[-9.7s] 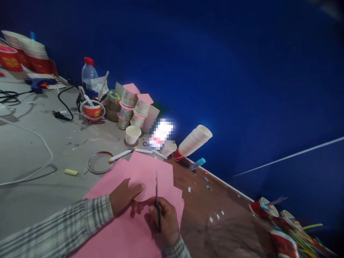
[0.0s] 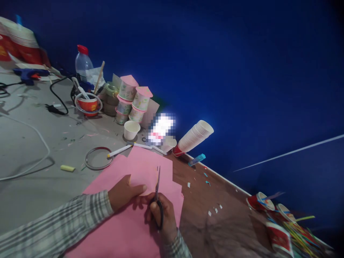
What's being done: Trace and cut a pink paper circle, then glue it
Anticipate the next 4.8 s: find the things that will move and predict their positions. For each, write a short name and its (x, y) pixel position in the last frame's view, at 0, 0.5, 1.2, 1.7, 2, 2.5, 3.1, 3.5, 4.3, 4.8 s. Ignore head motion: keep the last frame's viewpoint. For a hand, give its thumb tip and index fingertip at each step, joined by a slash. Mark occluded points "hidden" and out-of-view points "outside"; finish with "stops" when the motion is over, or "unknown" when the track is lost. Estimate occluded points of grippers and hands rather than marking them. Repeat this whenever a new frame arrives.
pink paper circle: (144, 180) (143, 179) (142, 178) (141, 176) (140, 176) (137, 174) (140, 179) stops
left hand: (148, 189)/(146, 195) (147, 188)/(146, 194) (145, 186)/(143, 192) (144, 185)/(139, 192) (142, 185)/(135, 191) (139, 182)/(130, 188) (142, 187)/(136, 193) stops

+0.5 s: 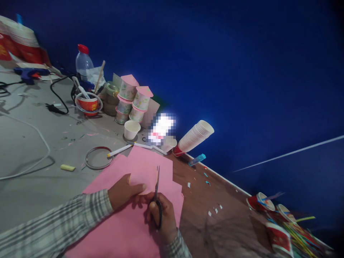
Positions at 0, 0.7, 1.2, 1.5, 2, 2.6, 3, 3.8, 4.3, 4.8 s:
pink paper circle: (143, 179) (142, 177) (141, 176) (140, 175) (137, 174) (140, 178) stops
left hand: (147, 188)/(146, 194) (145, 186)/(143, 192) (144, 185)/(139, 192) (142, 184)/(135, 191) (139, 182)/(130, 188) (142, 187)/(136, 192) (142, 188)/(140, 193) (142, 189)/(138, 194) (141, 189)/(138, 192) (139, 189)/(134, 193)

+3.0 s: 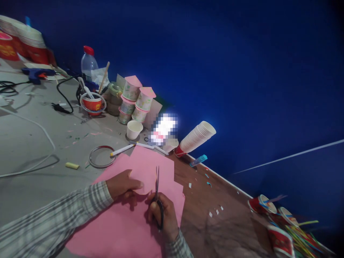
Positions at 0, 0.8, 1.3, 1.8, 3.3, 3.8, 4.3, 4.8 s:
left hand: (144, 187)/(142, 192) (144, 188)/(140, 193) (143, 188)/(140, 191) (141, 188)/(136, 192) (140, 188)/(134, 192) (143, 181)/(136, 187) (146, 182)/(141, 190) (147, 184)/(143, 191)

